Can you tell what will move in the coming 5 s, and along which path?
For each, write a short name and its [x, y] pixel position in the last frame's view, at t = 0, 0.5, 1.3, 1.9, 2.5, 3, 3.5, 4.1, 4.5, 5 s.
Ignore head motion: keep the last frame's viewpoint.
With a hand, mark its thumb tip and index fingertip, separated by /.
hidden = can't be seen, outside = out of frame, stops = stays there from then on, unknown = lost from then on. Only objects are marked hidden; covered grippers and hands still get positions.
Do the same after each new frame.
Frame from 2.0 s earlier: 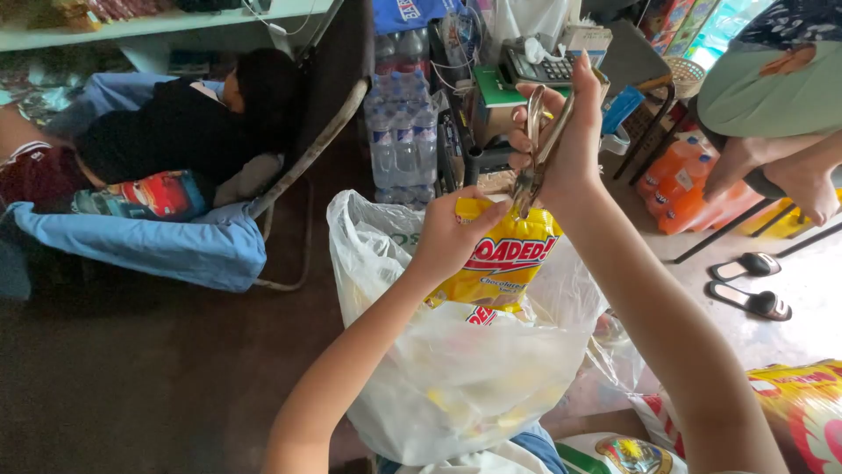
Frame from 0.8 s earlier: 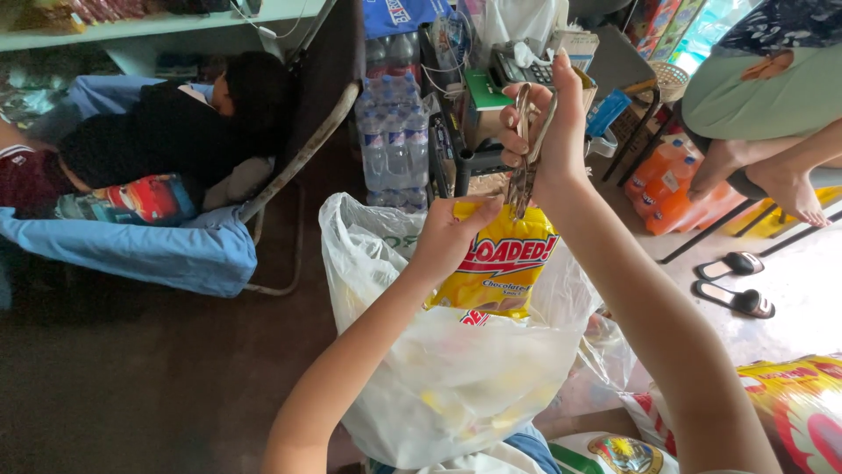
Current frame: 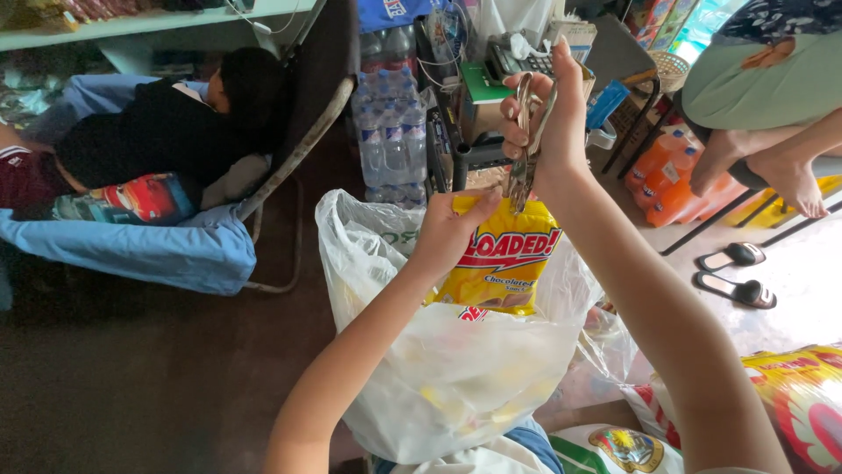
metal hole punch: [528, 140] [521, 138] [527, 133] [515, 133] [542, 98] [600, 142] [593, 152] [606, 137] [570, 175] [620, 143]
yellow Loaded snack packet: [500, 254] [495, 254] [501, 253] [497, 221] [540, 301] [540, 301] [558, 314] [502, 194] [480, 197] [499, 202]
left hand: [498, 191]/[507, 202] [492, 188]/[501, 207] [496, 186]/[503, 196] [477, 155]/[483, 117] [539, 107]/[519, 41] [516, 309]/[546, 299] [543, 329]/[570, 325] [491, 165]/[467, 190] [464, 158]/[448, 172] [480, 165]/[488, 171]
right hand: [559, 48]/[511, 88] [551, 43]/[505, 85] [561, 31]/[508, 76] [533, 40]/[499, 74] [536, 32]/[531, 70] [613, 64]/[602, 68] [622, 75]/[590, 94] [554, 153]/[562, 144] [526, 193]/[535, 191] [679, 104]/[680, 68]

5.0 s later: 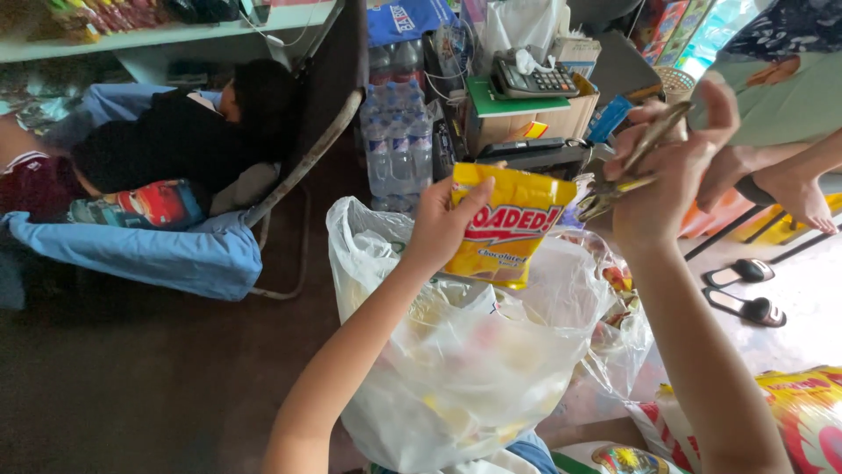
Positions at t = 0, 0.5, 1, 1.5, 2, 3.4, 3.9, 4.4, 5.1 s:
metal hole punch: [629, 165] [570, 150] [554, 153] [550, 150] [546, 146] [537, 140] stops
yellow Loaded snack packet: [507, 225] [512, 235] [510, 238] [510, 238] [504, 235] [494, 238] stops
left hand: [487, 183]/[495, 189] [508, 214]/[500, 220] [504, 210]/[505, 215] [502, 210]/[509, 216] [497, 204]/[503, 209] [495, 203]/[500, 211] [495, 203]/[499, 204] stops
right hand: [689, 128]/[690, 92] [687, 76]/[576, 73] [642, 63]/[559, 90] [628, 53]/[550, 88] [621, 45]/[542, 82] [611, 43]/[539, 77] [605, 41]/[535, 80] stops

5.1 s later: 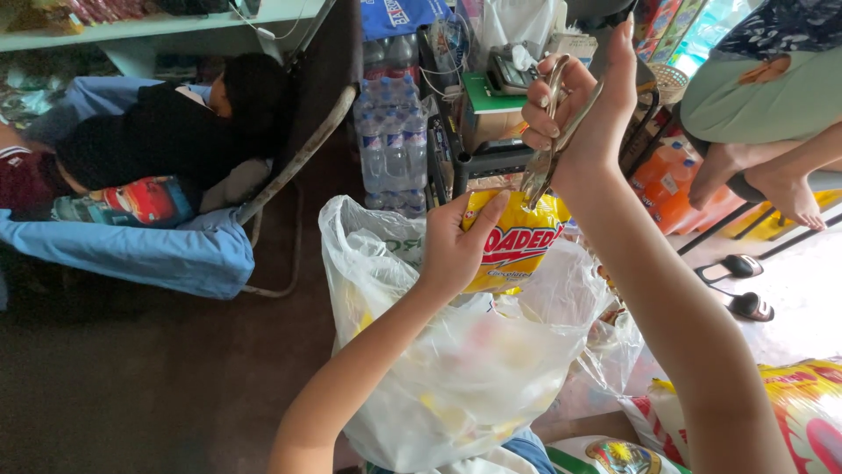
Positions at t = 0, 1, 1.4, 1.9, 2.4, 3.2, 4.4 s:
metal hole punch: [550, 140] [521, 130] [541, 126] [540, 127] [536, 131] [534, 138] [631, 102]
left hand: [502, 200]/[508, 200] [474, 201]/[488, 190] [485, 205]/[501, 188] [482, 206]/[497, 190] [487, 206]/[495, 188] [487, 210]/[495, 194] [509, 211]/[508, 207]
right hand: [625, 33]/[548, 76] [556, 22]/[502, 70] [598, 4]/[529, 57] [598, 5]/[531, 58] [585, 12]/[526, 67] [586, 25]/[526, 80] [762, 9]/outside

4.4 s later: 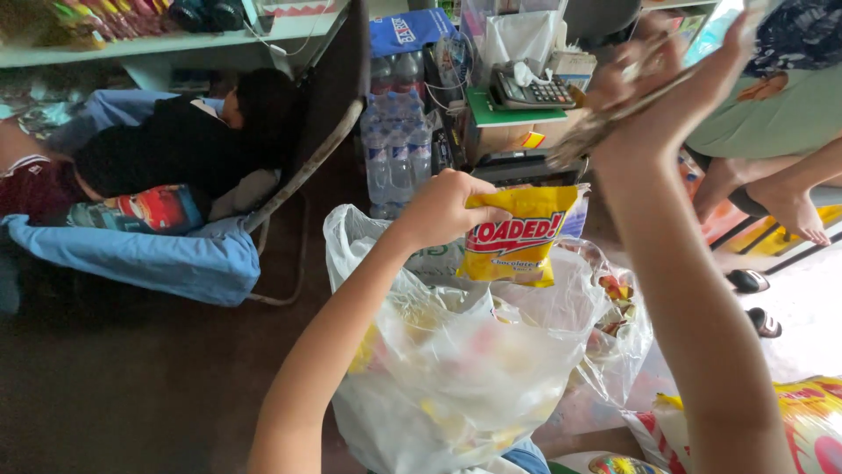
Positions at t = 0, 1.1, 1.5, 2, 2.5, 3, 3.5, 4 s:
metal hole punch: [618, 112] [582, 323] [638, 372] [596, 300] [608, 339] [625, 359] [615, 351] hidden
yellow Loaded snack packet: [514, 234] [453, 264] [427, 329] [401, 321] [369, 322] [416, 318] [437, 307] [437, 307]
white plastic bag with green print: [454, 349] [447, 331] [463, 344] [447, 337] [437, 359] [449, 363] [460, 358] [459, 337]
left hand: [507, 215]/[507, 212] [449, 236]/[452, 234] [406, 320]/[405, 306] [358, 335]/[341, 281] [432, 362]/[422, 320] [419, 360]/[408, 311] [472, 291]/[468, 300] [488, 238]/[469, 255]
right hand: [732, 28]/[645, 17] [545, 337]/[543, 298] [612, 422]/[599, 362] [559, 320]/[593, 294] [608, 384]/[600, 366] [619, 383]/[599, 368] [616, 383]/[600, 365] [484, 358]/[477, 335]

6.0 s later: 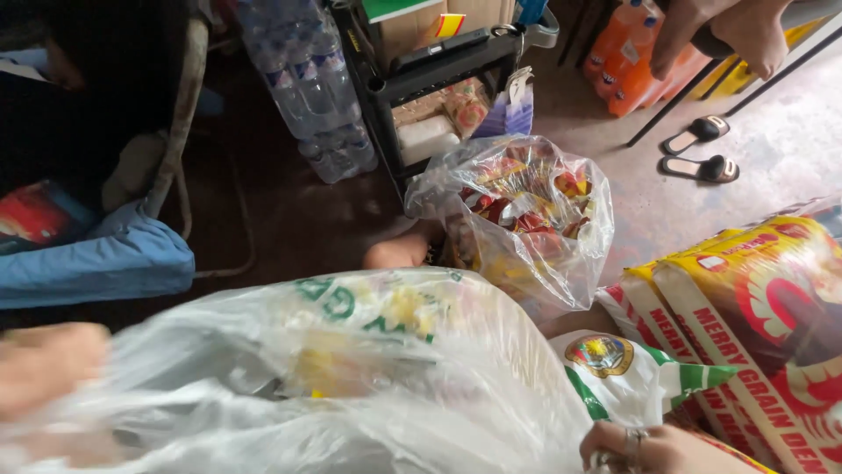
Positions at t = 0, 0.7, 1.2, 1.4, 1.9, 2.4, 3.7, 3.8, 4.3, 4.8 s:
metal hole punch: [625, 445] [455, 406] [375, 388] [426, 367] [469, 279] [479, 243] [475, 268] stops
white plastic bag with green print: [355, 382] [376, 342] [372, 359] [380, 354] [389, 328] stops
clear plastic bag of red snack packets: [521, 217] [521, 217] [521, 217] [521, 217] [521, 217] [528, 194] stops
right hand: [635, 464]/[650, 465] [469, 322]/[477, 319] [359, 418]/[370, 391] [409, 386]/[419, 372] [478, 275]/[468, 245] [494, 215]/[480, 192] [504, 225]/[504, 210] [489, 244]/[494, 223] [496, 225]/[502, 225] [506, 219]/[512, 222]

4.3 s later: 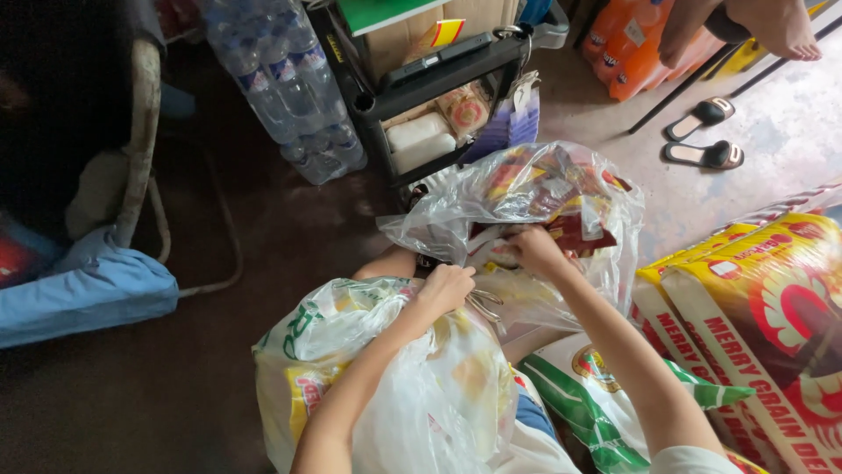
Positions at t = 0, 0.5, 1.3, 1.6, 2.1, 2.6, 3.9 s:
metal hole punch: [479, 302] [479, 305] [488, 302] [488, 301] [481, 294] [470, 243] [434, 262]
clear plastic bag of red snack packets: [531, 226] [529, 226] [536, 236] [539, 233] [531, 227] [525, 220] [532, 251]
white Loaded snack packet: [492, 248] [500, 248] [497, 254] [502, 255] [546, 209] [617, 219] [500, 312]
left hand: [459, 291]/[462, 292] [459, 293]/[462, 291] [462, 295]/[469, 296] [466, 293]/[470, 293] [463, 289]/[461, 285] [470, 252]/[476, 249] [496, 280]/[459, 295]
right hand: [496, 252]/[503, 250] [508, 247]/[514, 248] [500, 278]/[504, 274] [508, 260]/[508, 261] [591, 198]/[584, 195] [620, 211]/[591, 219] [506, 301]/[509, 289]

